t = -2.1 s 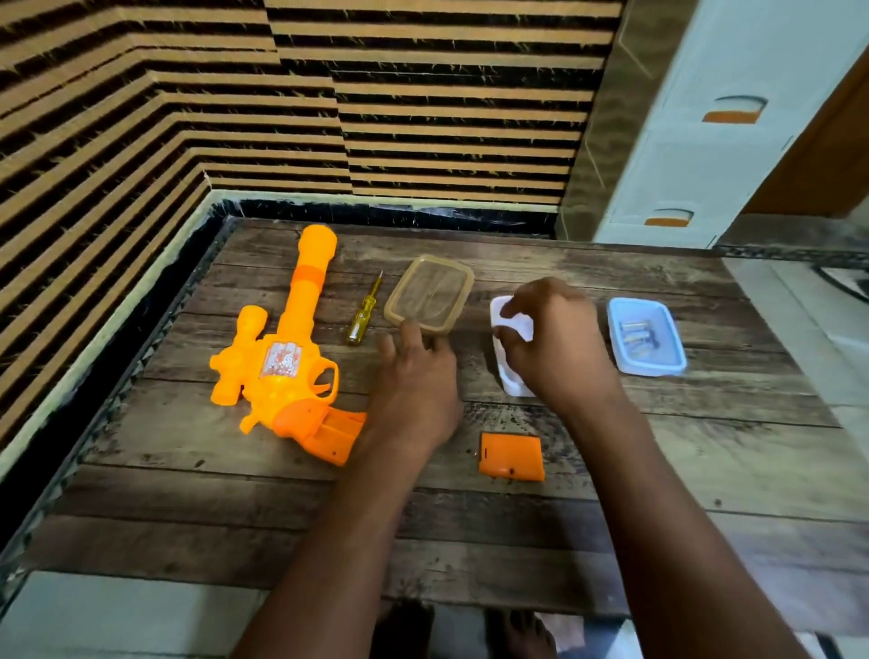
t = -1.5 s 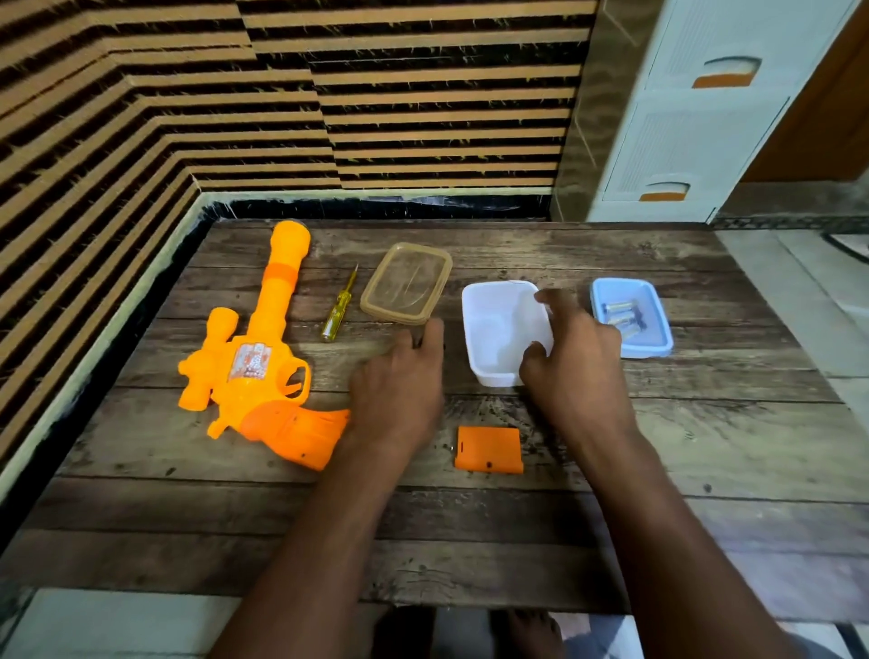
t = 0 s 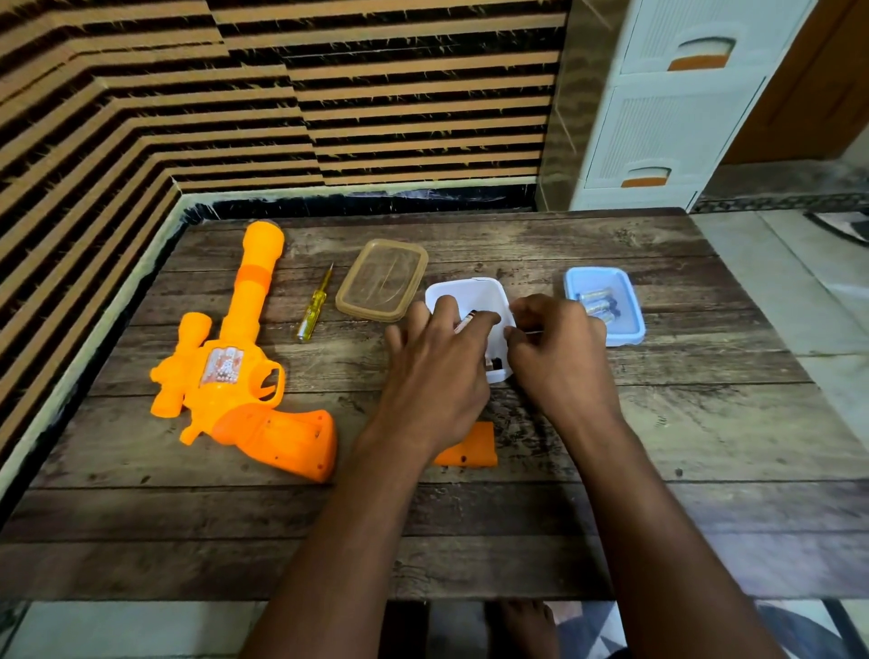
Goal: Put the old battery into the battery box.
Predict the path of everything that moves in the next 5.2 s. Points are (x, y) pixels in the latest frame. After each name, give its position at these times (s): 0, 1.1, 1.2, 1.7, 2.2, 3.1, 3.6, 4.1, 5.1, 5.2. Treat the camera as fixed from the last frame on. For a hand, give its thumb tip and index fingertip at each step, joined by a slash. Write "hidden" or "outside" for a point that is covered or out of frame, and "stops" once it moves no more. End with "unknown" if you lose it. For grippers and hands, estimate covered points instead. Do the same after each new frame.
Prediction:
large white plastic box: (475, 319) (471, 331) (470, 331) (473, 331) (456, 323) (440, 333) (450, 336) (404, 335) (474, 287) (475, 286)
translucent beige lid: (382, 280) (383, 287) (388, 298) (390, 300) (442, 309) (439, 328) (450, 330) (404, 330) (476, 278) (477, 277)
bunch of AA batteries: (481, 340) (477, 355) (477, 355) (477, 355) (477, 355) (438, 365) (457, 367) (421, 367) (471, 282) (471, 281)
left hand: (476, 339)/(496, 310) (395, 324)/(398, 321) (397, 319)/(391, 320) (417, 317)/(363, 313) (479, 336)/(400, 304) (395, 276)/(421, 327) (409, 277)/(432, 337) (339, 261)/(390, 309) (465, 321)/(448, 273) (462, 322)/(448, 273)
right hand: (522, 329)/(510, 310) (517, 334)/(502, 314) (516, 334)/(504, 317) (522, 337)/(510, 315) (507, 288)/(488, 323) (484, 279)/(470, 321) (503, 254)/(501, 328) (442, 285)/(464, 355) (533, 305)/(529, 286) (551, 309)/(553, 278)

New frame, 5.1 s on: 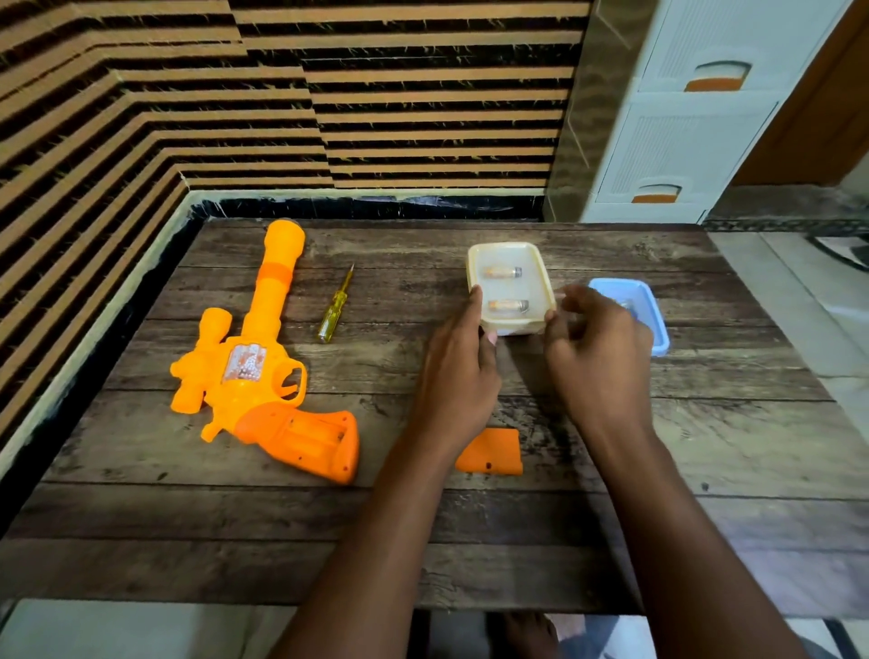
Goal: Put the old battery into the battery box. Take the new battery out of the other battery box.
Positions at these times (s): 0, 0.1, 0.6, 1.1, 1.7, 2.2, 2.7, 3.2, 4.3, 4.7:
small white plastic box: (634, 317) (634, 317) (626, 295) (447, 287) (409, 296) (389, 321) (379, 314) (389, 310) (466, 334) (490, 337)
translucent blue lid: (633, 310) (633, 310) (639, 288) (458, 271) (421, 276) (395, 299) (380, 291) (388, 288) (613, 270) (591, 307)
black and gold AA battery: hidden hidden hidden hidden hidden hidden hidden hidden (450, 327) (470, 330)
black and gold AA battery: hidden hidden hidden hidden hidden hidden hidden hidden (470, 353) (488, 353)
left hand: (491, 329)/(475, 280) (488, 329)/(475, 280) (484, 328)/(469, 282) (431, 286)/(448, 289) (418, 281)/(430, 274) (369, 285)/(412, 294) (357, 275)/(417, 291) (372, 270)/(429, 292) (433, 296)/(487, 320) (452, 293)/(508, 320)
right hand: (562, 315)/(557, 296) (581, 319)/(582, 289) (614, 310)/(621, 304) (483, 298)/(477, 281) (472, 306)/(455, 283) (433, 339)/(428, 308) (455, 351)/(414, 303) (473, 313)/(435, 295) (659, 300)/(649, 286) (616, 338)/(597, 317)

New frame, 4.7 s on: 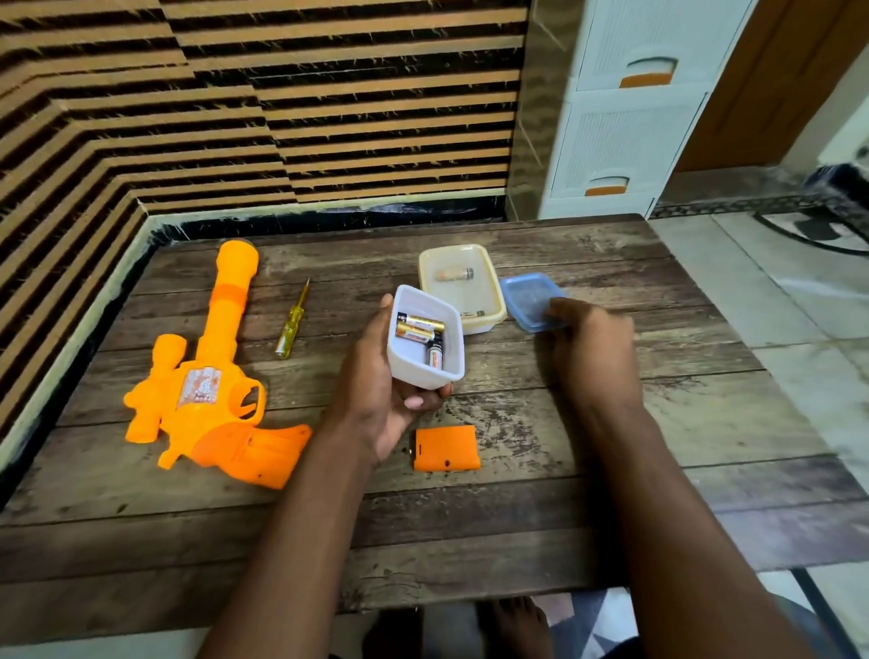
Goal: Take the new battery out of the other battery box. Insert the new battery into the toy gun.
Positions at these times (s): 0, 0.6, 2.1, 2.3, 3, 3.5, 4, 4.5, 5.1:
orange toy gun: (204, 389) (204, 389) (204, 389) (204, 389) (204, 389) (202, 389) (201, 368) (215, 354) (212, 361)
small white plastic box: (426, 338) (510, 331) (549, 380) stops
black and gold AA battery: (421, 322) hidden (637, 330) (620, 313) (423, 349) (310, 420) (279, 427) (289, 416) (300, 404)
black and gold AA battery: (415, 333) hidden (619, 336) (609, 327) (433, 367) hidden hidden hidden hidden
black and gold AA battery: (434, 353) hidden (624, 348) (609, 342) (439, 382) hidden hidden hidden hidden
left hand: (395, 299)/(451, 320) (517, 286)/(502, 284) (535, 354)/(516, 382) (530, 350)/(514, 386) (312, 346)/(323, 395) (240, 407)/(143, 415) (236, 376)/(217, 405) (242, 362)/(235, 375) (244, 365)/(237, 375)
right hand: (560, 328)/(543, 310) (513, 300)/(494, 296) (620, 314)/(616, 313) (616, 303)/(611, 302) (432, 321)/(421, 345) (313, 389)/(315, 421) (278, 395)/(290, 420) (275, 400)/(302, 397) (286, 365)/(284, 359)

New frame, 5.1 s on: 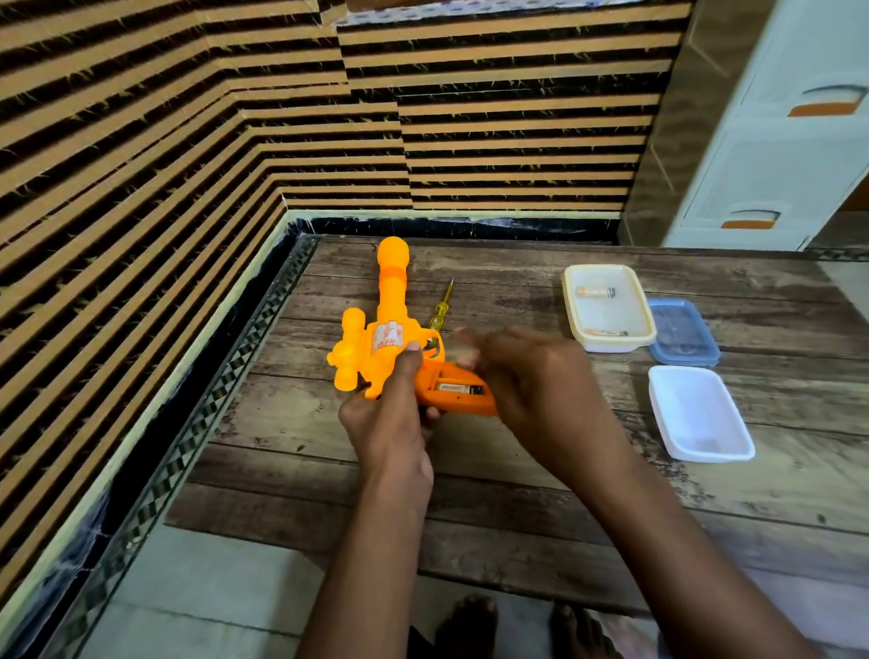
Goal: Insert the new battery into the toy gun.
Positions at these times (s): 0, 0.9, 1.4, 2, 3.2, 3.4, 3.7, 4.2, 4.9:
black and gold AA battery: (459, 389) (432, 381) (443, 385) (447, 387) hidden hidden hidden hidden hidden
black and gold AA battery: hidden (536, 360) (538, 348) (495, 373) (471, 383) (468, 385) (463, 389) stops
black and gold AA battery: hidden (544, 387) hidden hidden hidden hidden hidden hidden (561, 375)
right hand: (474, 351)/(463, 346) (535, 326)/(532, 352) (490, 341)/(509, 351) (468, 383)/(487, 369) (490, 352)/(507, 387) (484, 372)/(519, 399) (476, 381)/(515, 396) (466, 383)/(499, 407) (546, 343)/(542, 359)

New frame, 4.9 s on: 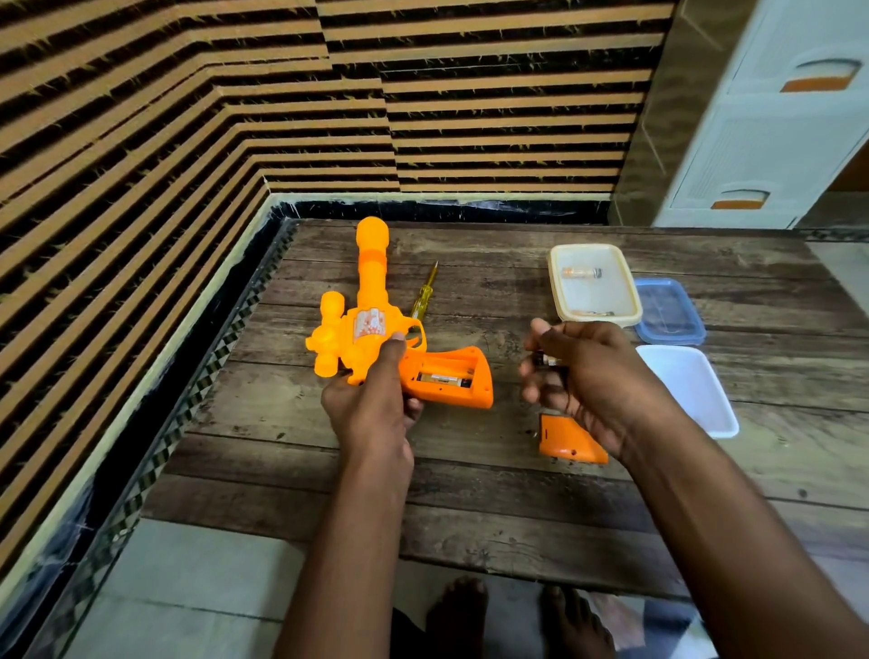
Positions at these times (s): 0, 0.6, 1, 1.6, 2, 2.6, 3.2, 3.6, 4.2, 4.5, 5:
black and gold AA battery: (549, 360) (567, 338) (548, 327) (484, 342) (454, 360) hidden hidden hidden (449, 373) (453, 381) (454, 378)
right hand: (534, 327)/(529, 344) (530, 338)/(538, 332) (510, 321)/(528, 340) (469, 355)/(486, 312) (459, 377)/(463, 351) (446, 354)/(445, 349) (435, 357)/(433, 357) (433, 360)/(432, 355) (490, 350)/(468, 346) (563, 408)/(529, 402) (563, 450)/(563, 424)

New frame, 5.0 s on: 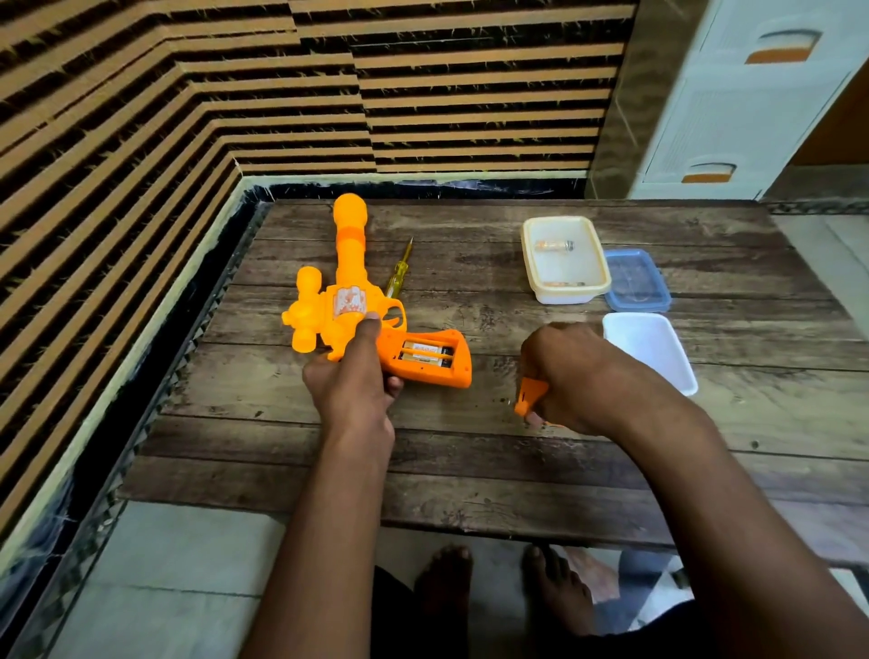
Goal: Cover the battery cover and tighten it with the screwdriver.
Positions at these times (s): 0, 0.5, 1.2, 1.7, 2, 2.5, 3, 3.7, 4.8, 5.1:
orange battery cover: (532, 394) (510, 372) (419, 354) (418, 338) (412, 343) (383, 355) (393, 353) (390, 357) (377, 355) (377, 355)
right hand: (533, 411)/(532, 387) (512, 369)/(502, 355) (426, 353)/(427, 337) (431, 338)/(430, 327) (429, 367)/(427, 339) (406, 377)/(412, 355) (415, 382)/(426, 360) (418, 389)/(420, 354) (405, 385)/(414, 345) (406, 384)/(414, 338)

